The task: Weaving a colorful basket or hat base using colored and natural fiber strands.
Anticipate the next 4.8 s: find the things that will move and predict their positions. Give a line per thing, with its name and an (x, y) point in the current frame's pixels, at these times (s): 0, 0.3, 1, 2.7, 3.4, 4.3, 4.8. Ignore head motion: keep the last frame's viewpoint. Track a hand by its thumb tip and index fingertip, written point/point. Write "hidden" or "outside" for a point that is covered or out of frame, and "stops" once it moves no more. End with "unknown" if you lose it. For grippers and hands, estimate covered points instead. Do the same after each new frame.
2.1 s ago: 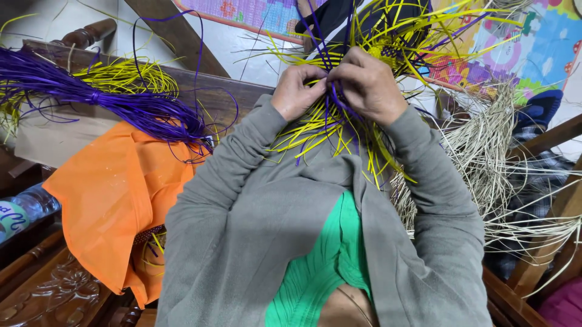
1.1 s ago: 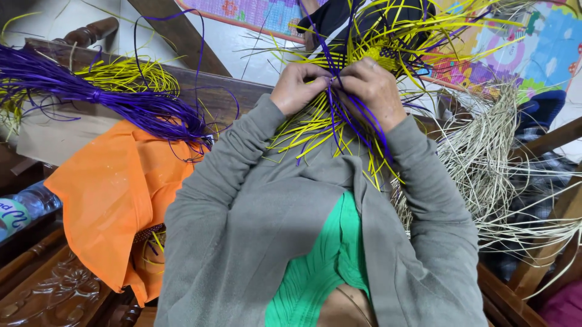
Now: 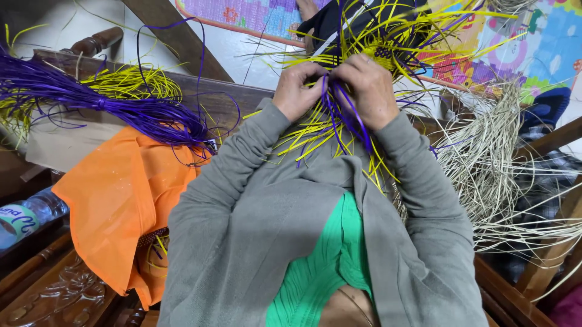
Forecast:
yellow and purple woven base with loose strands: (364, 65) (363, 66) (362, 72) (362, 71) (355, 69) stops
left hand: (327, 80)/(324, 75) (329, 82)/(326, 79) (328, 85)/(320, 84) outside (321, 78)/(312, 83) (321, 81)/(312, 83) (320, 83)/(318, 83)
right hand: (335, 86)/(337, 75) (341, 92)/(339, 86) (338, 89)/(356, 73) (342, 113)/(337, 94) (340, 99)/(340, 88) (399, 98)/(412, 103) (337, 109)/(340, 96)

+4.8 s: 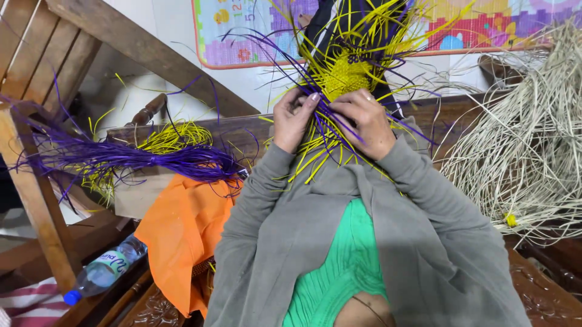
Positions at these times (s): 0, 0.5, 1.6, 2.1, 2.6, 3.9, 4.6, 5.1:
yellow and purple woven base with loose strands: (346, 80) (347, 81) (355, 77) (357, 89) (359, 81) (355, 90) (349, 94) (348, 94)
left hand: (316, 98)/(317, 97) (324, 94)/(320, 98) (325, 88)/(324, 93) (330, 92)/(323, 94) (325, 93)/(323, 95) (318, 102)/(322, 101) (317, 100)/(320, 99) (314, 98)/(317, 99)
right hand: (334, 119)/(333, 106) (343, 102)/(339, 93) (348, 95)/(340, 94) (296, 150)/(290, 141) (324, 128)/(321, 112) (331, 68)/(323, 44) (326, 98)/(324, 86) (328, 99)/(327, 84)

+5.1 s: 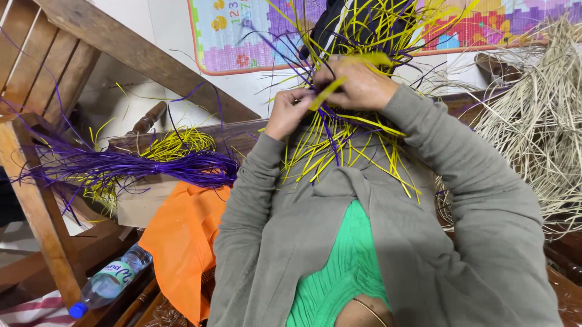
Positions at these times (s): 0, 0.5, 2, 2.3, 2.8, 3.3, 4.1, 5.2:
yellow and purple woven base with loose strands: (346, 93) (345, 91) (351, 87) (350, 90) (352, 87) (354, 86) (354, 83) (348, 77)
left hand: (312, 99)/(316, 99) (319, 99)/(320, 100) (321, 94)/(320, 100) (326, 97)/(329, 94) (322, 93)/(325, 95) (327, 95)/(326, 97) (329, 91)/(328, 89) (325, 92)/(322, 86)
right hand: (325, 99)/(324, 84) (324, 92)/(319, 85) (338, 101)/(332, 93) (324, 85)/(322, 75) (339, 100)/(336, 92) (331, 88)/(332, 80) (332, 83)/(333, 75) (331, 103)/(328, 85)

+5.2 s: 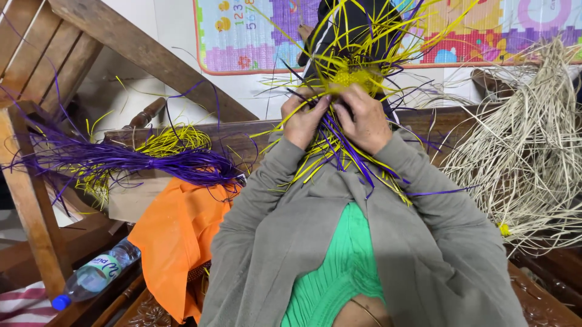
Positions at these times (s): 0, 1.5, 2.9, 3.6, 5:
yellow and purple woven base with loose strands: (351, 85) (349, 100) (343, 98) stops
left hand: (327, 98)/(324, 92) (330, 105)/(326, 109) (310, 105)/(312, 106) (314, 107)/(315, 108) (319, 102)/(313, 104)
right hand: (333, 109)/(331, 92) (313, 142)/(306, 136) (338, 111)/(333, 90) (323, 84)/(324, 63) (317, 95)/(317, 87)

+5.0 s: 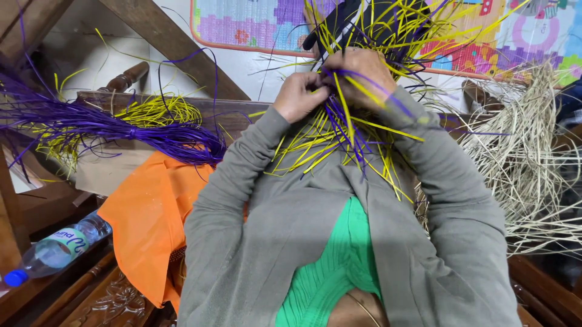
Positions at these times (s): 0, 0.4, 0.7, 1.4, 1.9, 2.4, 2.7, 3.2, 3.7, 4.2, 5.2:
left hand: (326, 89)/(318, 90) (322, 89)/(325, 87) (325, 87)/(328, 87) (325, 92)/(323, 87) (331, 93)/(330, 94) (328, 93)/(328, 88) (332, 93)/(334, 88) (331, 93)/(331, 86) (332, 91)/(334, 86) (330, 90)/(330, 83) (287, 24)/(291, 48)
right hand: (329, 80)/(330, 72) (339, 93)/(335, 84) (346, 100)/(338, 92) (334, 87)/(336, 76) (335, 82)/(333, 74) (341, 96)/(341, 83) (346, 97)/(349, 87) (341, 88)/(343, 78) (334, 77)/(333, 72) (347, 106)/(348, 96) (331, 161)/(325, 148)

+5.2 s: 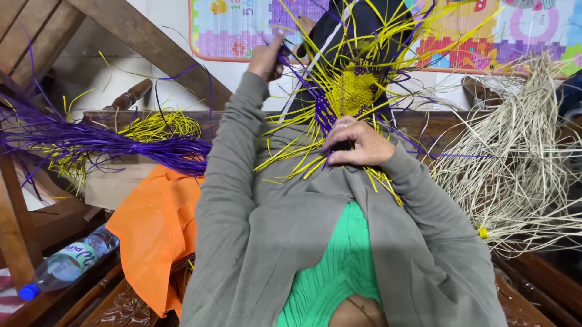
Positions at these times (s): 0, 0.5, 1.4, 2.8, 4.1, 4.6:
left hand: (283, 31)/(288, 54) (319, 98)/(310, 97) (332, 90)/(328, 90) (331, 88)/(328, 81) (331, 84)/(326, 83) (327, 91)/(327, 89)
right hand: (330, 164)/(324, 151) (328, 154)/(326, 147) (330, 152)/(330, 144) (338, 81)/(341, 72) (345, 87)/(341, 82) (312, 134)/(304, 121)

